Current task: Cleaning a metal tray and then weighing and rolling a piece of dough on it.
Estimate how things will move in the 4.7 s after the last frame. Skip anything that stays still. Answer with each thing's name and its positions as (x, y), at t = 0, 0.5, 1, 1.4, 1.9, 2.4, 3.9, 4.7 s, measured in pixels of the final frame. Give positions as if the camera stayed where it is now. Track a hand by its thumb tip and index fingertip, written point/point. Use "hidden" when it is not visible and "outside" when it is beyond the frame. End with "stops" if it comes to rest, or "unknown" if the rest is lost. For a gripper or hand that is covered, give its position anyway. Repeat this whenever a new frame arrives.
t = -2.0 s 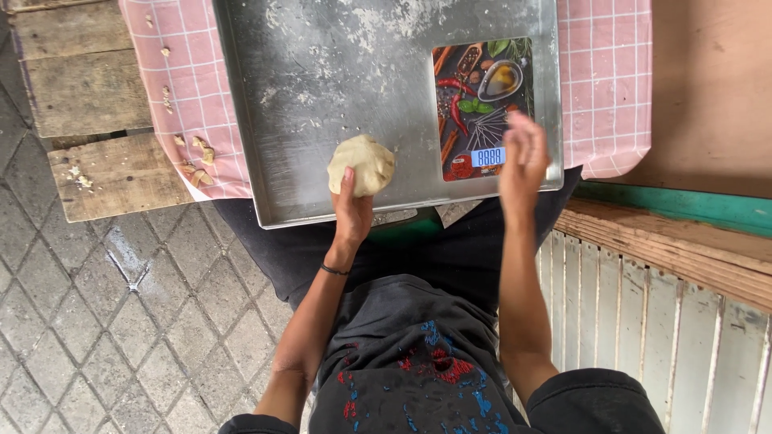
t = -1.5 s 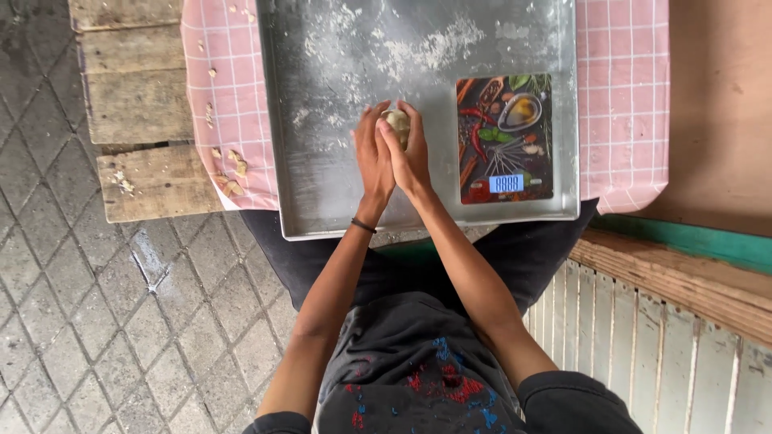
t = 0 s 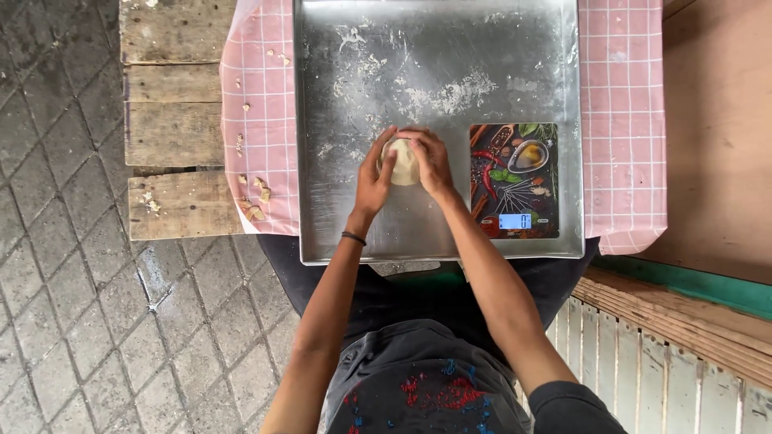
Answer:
pale piece of dough: (403, 162) (388, 203) (391, 199) (395, 187) (404, 183) (422, 189) (402, 177) (420, 192)
left hand: (391, 151)/(392, 127) (362, 181)/(370, 164) (351, 182)/(372, 164) (358, 168)/(379, 154) (360, 153)/(376, 146) (401, 177)/(403, 162) (330, 131)/(353, 105) (371, 175)/(392, 160)
right hand: (415, 137)/(399, 133) (377, 208)/(377, 186) (372, 210)/(381, 184) (375, 203)/(394, 184) (396, 173)/(402, 167) (434, 166)/(409, 160) (373, 178)/(385, 180) (426, 194)/(425, 167)

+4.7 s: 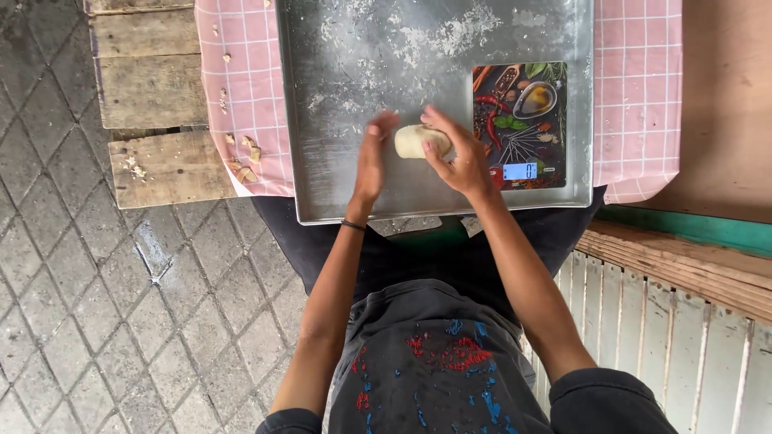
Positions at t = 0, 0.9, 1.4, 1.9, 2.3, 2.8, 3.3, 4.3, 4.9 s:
pale piece of dough: (421, 141) (417, 142) (414, 133) (442, 106) (445, 121) (432, 131) (421, 126) (425, 120) (423, 144)
left hand: (367, 126)/(389, 110) (359, 111)/(366, 95) (346, 109)/(361, 101) (353, 114)/(364, 106) (356, 113)/(367, 107) stops
right hand: (427, 142)/(426, 113) (379, 156)/(394, 148) (377, 143)/(390, 135) (453, 81)/(455, 75) (440, 122)/(435, 111) (405, 142)/(413, 126) (398, 121)/(405, 120) (432, 105)/(422, 105) (393, 158)/(410, 136)

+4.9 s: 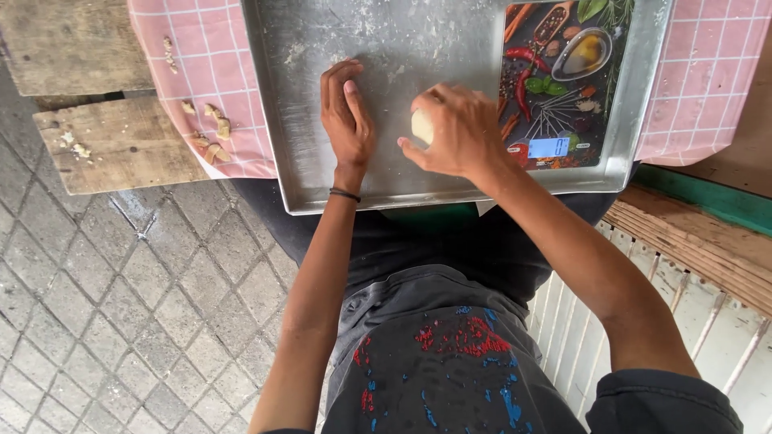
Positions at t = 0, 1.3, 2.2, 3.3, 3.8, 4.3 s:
pale piece of dough: (434, 124) (432, 78) (451, 101) (424, 51) (441, 49) (446, 110)
right hand: (396, 142)/(417, 112) (401, 44)/(404, 49) (416, 115)/(437, 74) (401, 40)/(419, 47) outside/(433, 8) (442, 115)/(451, 80)

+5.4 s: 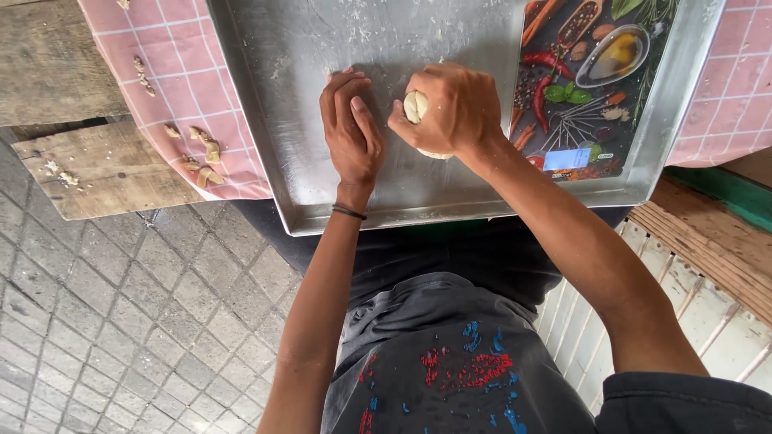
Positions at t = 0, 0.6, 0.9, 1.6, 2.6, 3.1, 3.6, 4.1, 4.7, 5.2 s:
pale piece of dough: (432, 118) (450, 127) (450, 127) (450, 127) (427, 78) (453, 149) (421, 92) (428, 89) (434, 107) (441, 149)
digital kitchen scale with spice print: (586, 88) (586, 88) (586, 88) outside outside stops
left hand: (351, 100)/(368, 82) (364, 103)/(372, 89) (369, 109)/(375, 97) (370, 105)/(374, 92) (367, 97)/(373, 88) (426, 160)/(431, 118) (396, 45)/outside (426, 94)/(425, 59) (426, 82)/(423, 81) (432, 125)/(435, 111)
right hand: (395, 101)/(416, 103) (480, 133)/(456, 107) (560, 201)/(578, 150) (596, 51)/outside (406, 111)/(436, 63) (427, 175)/(433, 120) (406, 33)/outside (422, 74)/(419, 50) (434, 74)/(440, 85) (443, 122)/(433, 108)

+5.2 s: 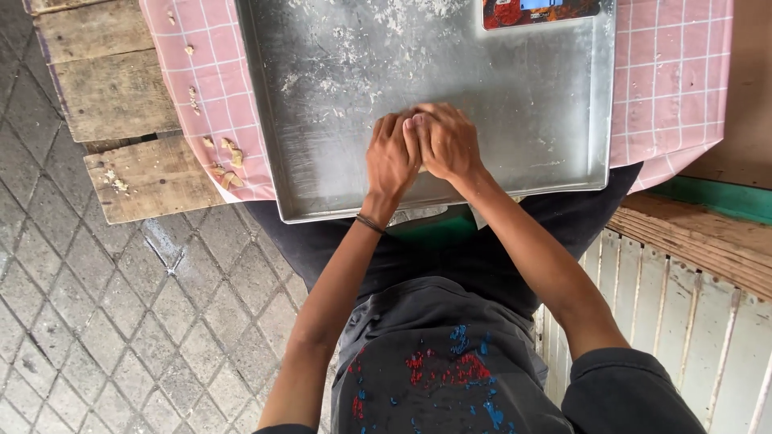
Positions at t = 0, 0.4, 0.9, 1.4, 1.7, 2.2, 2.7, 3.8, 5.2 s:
pale piece of dough: (420, 147) (420, 154) (427, 144) (415, 116) (413, 113) (415, 120) hidden hidden (434, 121)
left hand: (409, 124)/(412, 117) (408, 123)/(411, 137) (421, 130)/(424, 131) (402, 103)/(407, 100) (402, 75)/(400, 65) (421, 131)/(403, 98) (413, 80)/(400, 48) (409, 82)/(397, 43) (408, 130)/(386, 102)
right hand: (417, 120)/(410, 113) (420, 124)/(428, 140) (429, 130)/(429, 129) (414, 102)/(414, 97) (418, 72)/(412, 52) (422, 128)/(420, 90) (406, 79)/(409, 33) (399, 85)/(399, 39) (416, 126)/(407, 96)

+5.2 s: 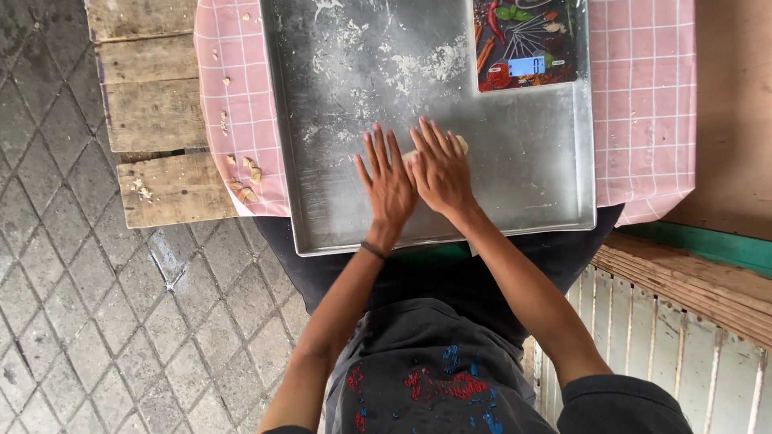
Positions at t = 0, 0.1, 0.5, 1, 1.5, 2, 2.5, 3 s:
pale piece of dough: (432, 151) (428, 141) (422, 141) (416, 162) (404, 138) (401, 130) (412, 181) (394, 114)
left hand: (409, 157)/(391, 132) (398, 135)/(382, 111) (396, 121)/(393, 86) (350, 137)/(337, 109) (339, 133)/(329, 109) stops
right hand: (415, 153)/(409, 127) (401, 128)/(401, 102) (395, 104)/(393, 80) (385, 163)/(403, 117) (369, 103)/(371, 82) (356, 101)/(369, 58) (389, 206)/(390, 168) (354, 58)/(360, 32)

